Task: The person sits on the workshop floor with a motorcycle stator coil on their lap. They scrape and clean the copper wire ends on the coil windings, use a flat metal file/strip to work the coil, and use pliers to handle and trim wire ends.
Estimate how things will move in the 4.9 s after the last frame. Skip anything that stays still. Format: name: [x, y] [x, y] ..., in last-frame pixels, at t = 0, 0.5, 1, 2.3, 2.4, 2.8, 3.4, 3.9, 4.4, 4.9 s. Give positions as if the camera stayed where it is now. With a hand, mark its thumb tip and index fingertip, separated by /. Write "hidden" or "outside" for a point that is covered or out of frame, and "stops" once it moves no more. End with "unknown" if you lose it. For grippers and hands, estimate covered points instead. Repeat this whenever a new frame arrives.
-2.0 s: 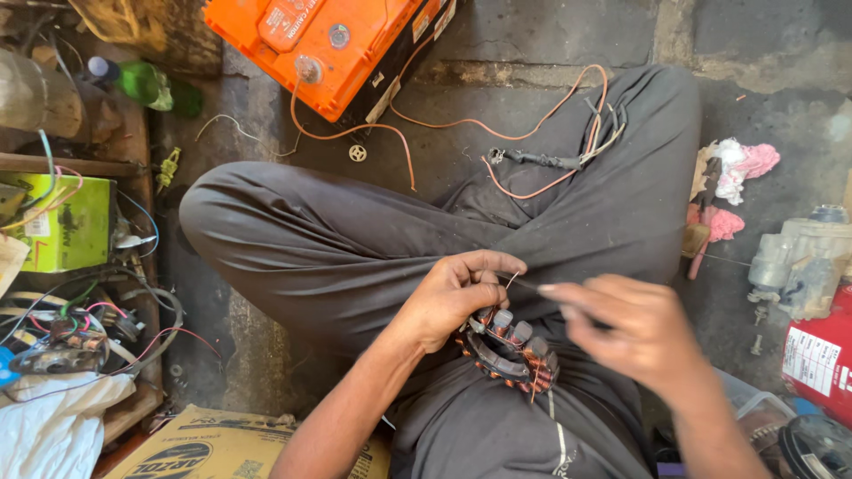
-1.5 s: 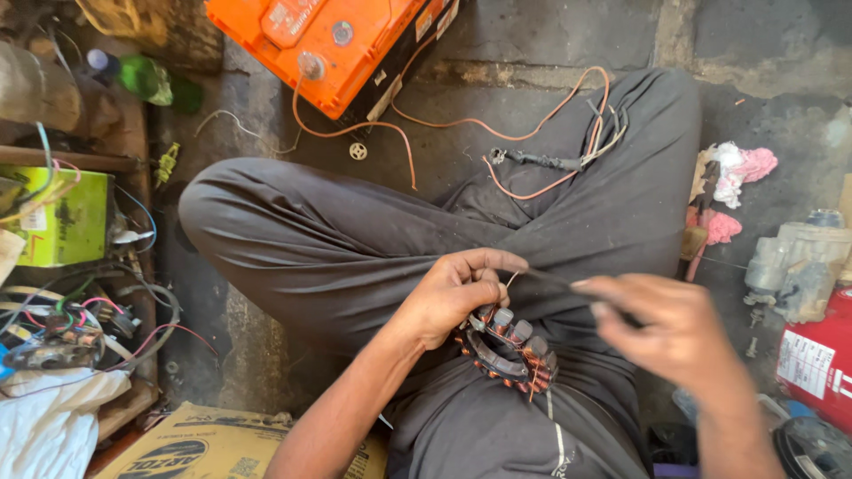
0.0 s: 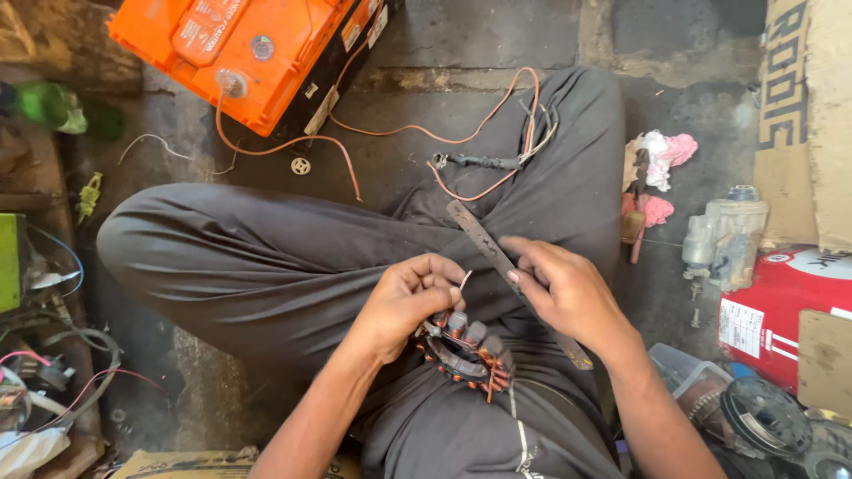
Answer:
copper-wound stator coil: [463, 351] [464, 349] [467, 347] [466, 345] [471, 335] [482, 324] [465, 286] stops
flat metal file strip: [516, 282] [490, 269] [504, 278] [537, 280] [571, 262] [580, 252] [532, 253] [524, 238] [529, 224] [534, 233]
left hand: [454, 292]/[462, 278] [455, 283]/[470, 263] [455, 281]/[471, 264] [453, 283]/[470, 254] [456, 274]/[464, 246] [479, 300]/[469, 251] [446, 274]/[439, 239] [467, 264]/[453, 239] [463, 246]/[469, 236] [478, 258]/[479, 239]
right hand: [512, 277]/[508, 242] [497, 288]/[495, 250] [516, 293]/[499, 260] [550, 289]/[524, 257] [573, 274]/[566, 244] [581, 273]/[584, 243] [505, 259]/[499, 240] [494, 238]/[496, 239] [498, 235]/[503, 234] [506, 243]/[507, 226]

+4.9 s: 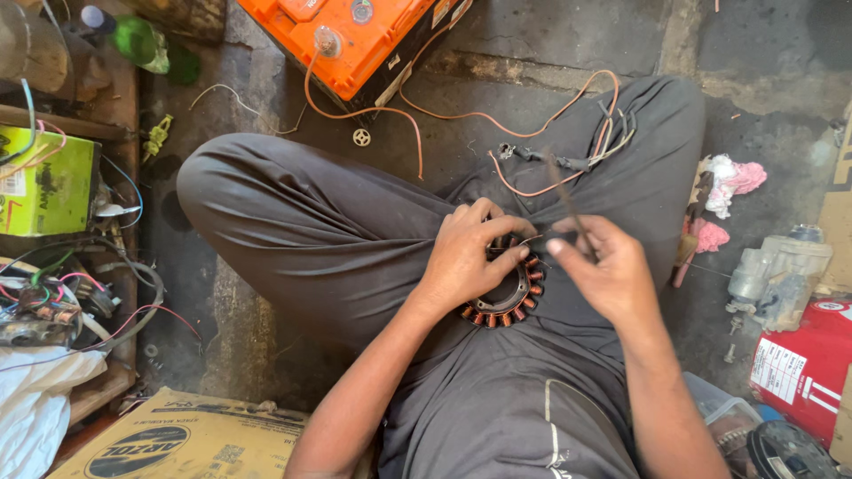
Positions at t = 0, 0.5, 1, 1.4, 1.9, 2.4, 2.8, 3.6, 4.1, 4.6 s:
copper-wound stator coil: [507, 287] [509, 287] [521, 289] [462, 269] [498, 278] [508, 281] [462, 270] [462, 259] [465, 272] [464, 270]
flat metal file strip: [583, 239] [637, 216] [582, 241] [567, 243] [565, 230] [633, 196] [572, 255] [569, 238] [553, 224] [526, 222]
left hand: [523, 256]/[527, 236] [522, 246]/[518, 242] [523, 247]/[517, 235] [536, 252]/[522, 233] [524, 241]/[524, 240] [520, 238]/[522, 243] [536, 244]/[529, 235] [535, 250]/[519, 217] [527, 247]/[510, 217] [527, 237]/[541, 232]
right hand: [552, 245]/[555, 228] [607, 213]/[616, 210] [581, 251]/[588, 232] [563, 245]/[575, 228] [540, 233]/[543, 243] [597, 193]/[605, 200] [561, 254]/[566, 223] [562, 241]/[563, 212] [551, 236]/[542, 204] [548, 242]/[528, 208]

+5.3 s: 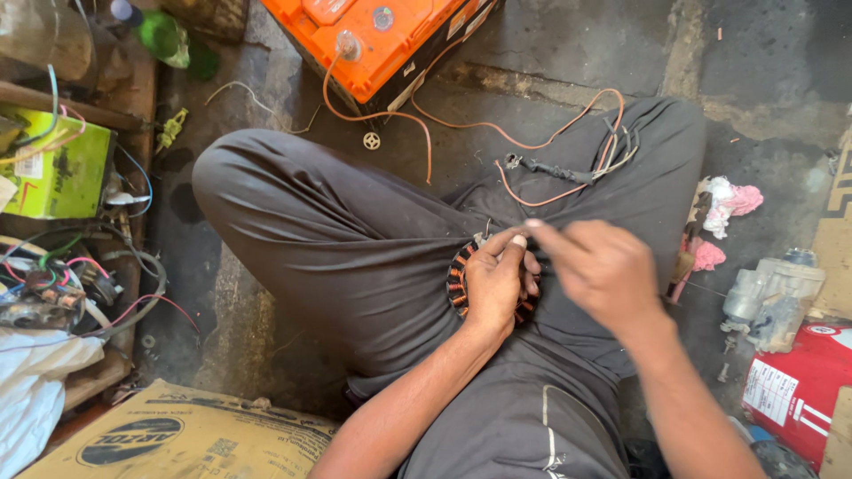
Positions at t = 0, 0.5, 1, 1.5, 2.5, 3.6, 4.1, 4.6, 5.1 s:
copper-wound stator coil: [463, 277] [462, 278] [462, 278] [462, 277] [460, 278] [519, 299] [507, 300] [517, 295] [517, 297]
flat metal file strip: [549, 237] [579, 233] [596, 233] [600, 233] [599, 230] [575, 277] [541, 274] [576, 281] [572, 257]
left hand: [519, 238]/[533, 231] [517, 239]/[532, 226] [517, 241]/[532, 230] [516, 241]/[530, 229] [515, 239]/[530, 230] [528, 243]/[526, 237] stops
right hand: [556, 252]/[537, 222] [587, 247]/[569, 218] [599, 252]/[584, 218] [606, 250]/[591, 218] [610, 256]/[591, 221] [564, 262]/[576, 226] [533, 255]/[538, 226] [567, 255]/[573, 225] [565, 222]/[572, 194]

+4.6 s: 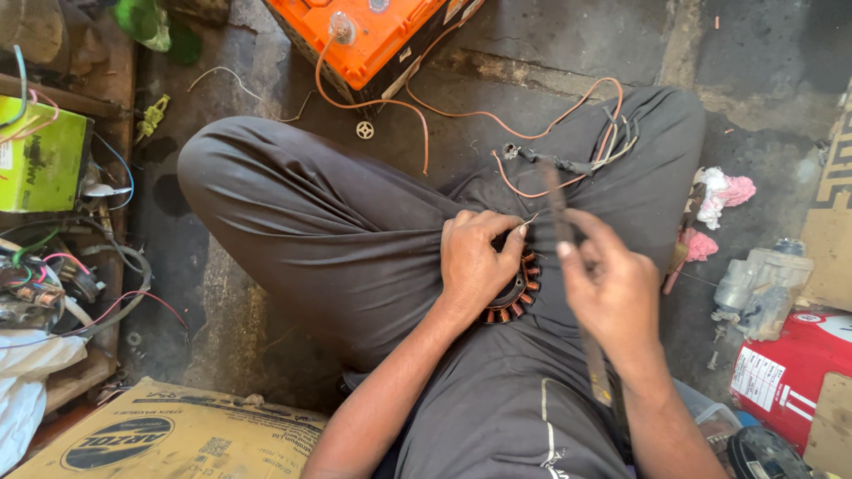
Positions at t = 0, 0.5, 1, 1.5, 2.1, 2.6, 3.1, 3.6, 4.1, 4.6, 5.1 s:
copper-wound stator coil: [514, 287] [514, 290] [512, 290] [497, 281] stops
flat metal file strip: [574, 273] [570, 249] [571, 210] [541, 230] [538, 226] [536, 221] [548, 225] [557, 227] [577, 226] [590, 224] [586, 223]
left hand: [521, 230]/[520, 229] [522, 233]/[521, 231] [521, 234]/[528, 221] [519, 230]/[536, 217] [514, 228]/[528, 211] [513, 228]/[528, 213] [512, 226]/[529, 217] stops
right hand: [564, 247]/[571, 217] [563, 214]/[570, 185] [567, 187]/[585, 148] [547, 245]/[539, 220] [550, 248]/[535, 218] [542, 242]/[532, 217] [548, 240]/[542, 217] [558, 243]/[552, 219] [576, 237]/[570, 215] [592, 235]/[588, 212] [593, 239]/[585, 214]

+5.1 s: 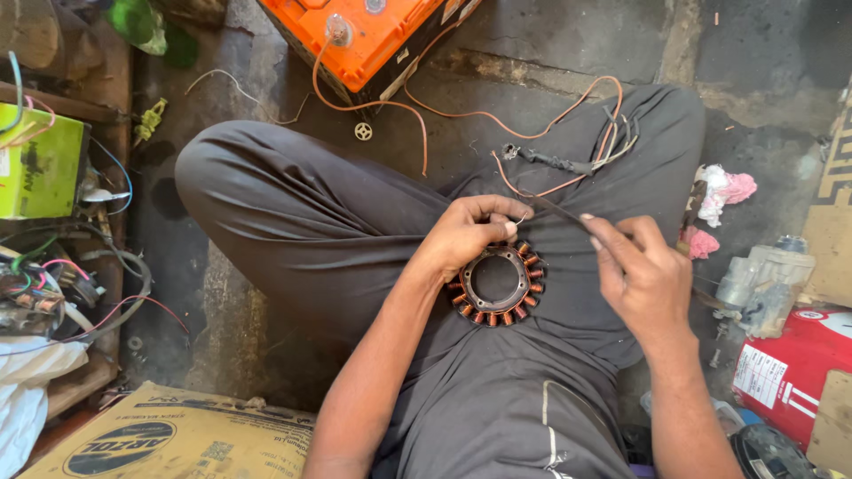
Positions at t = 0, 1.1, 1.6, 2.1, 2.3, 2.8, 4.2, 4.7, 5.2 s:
flat metal file strip: [586, 222] [559, 225] [579, 219] [575, 219] [539, 227] [532, 218] [552, 229] [565, 225] [605, 231]
right hand: [594, 238]/[585, 213] [560, 238]/[551, 217] [573, 234]/[566, 212] [573, 233]/[569, 213] [536, 238]/[525, 214] [537, 235]/[529, 206] [551, 242]/[544, 221] [565, 241]/[560, 222] [602, 235]/[601, 216]

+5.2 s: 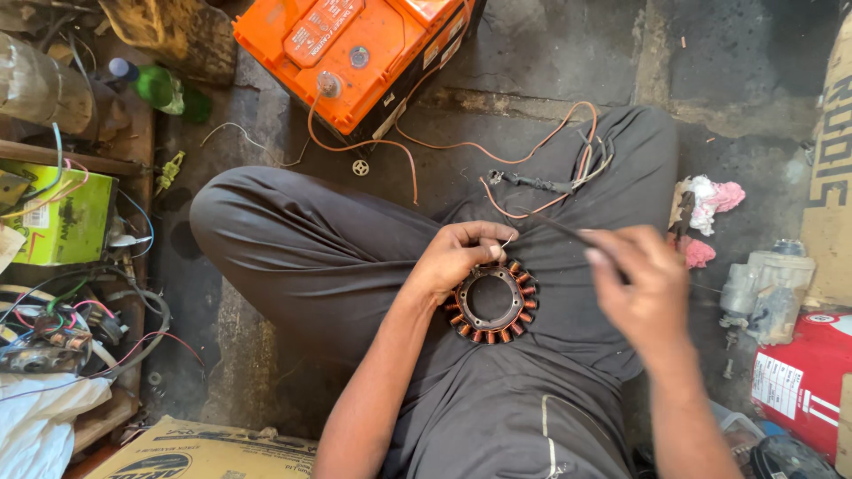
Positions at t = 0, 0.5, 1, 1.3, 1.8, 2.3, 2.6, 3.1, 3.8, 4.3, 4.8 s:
flat metal file strip: [592, 245] [585, 246] [587, 251] [555, 243] [549, 243] [538, 244] [552, 242] [583, 245] [531, 248] [528, 248] [535, 250]
right hand: [590, 249]/[586, 231] [588, 255]/[581, 236] [588, 259]/[580, 239] [560, 258]/[541, 236] [552, 256]/[536, 235] [544, 260]/[529, 238] [549, 254]/[547, 240] [576, 246]/[574, 232] [527, 260]/[519, 240] [527, 261]/[519, 244] [542, 262]/[534, 245]

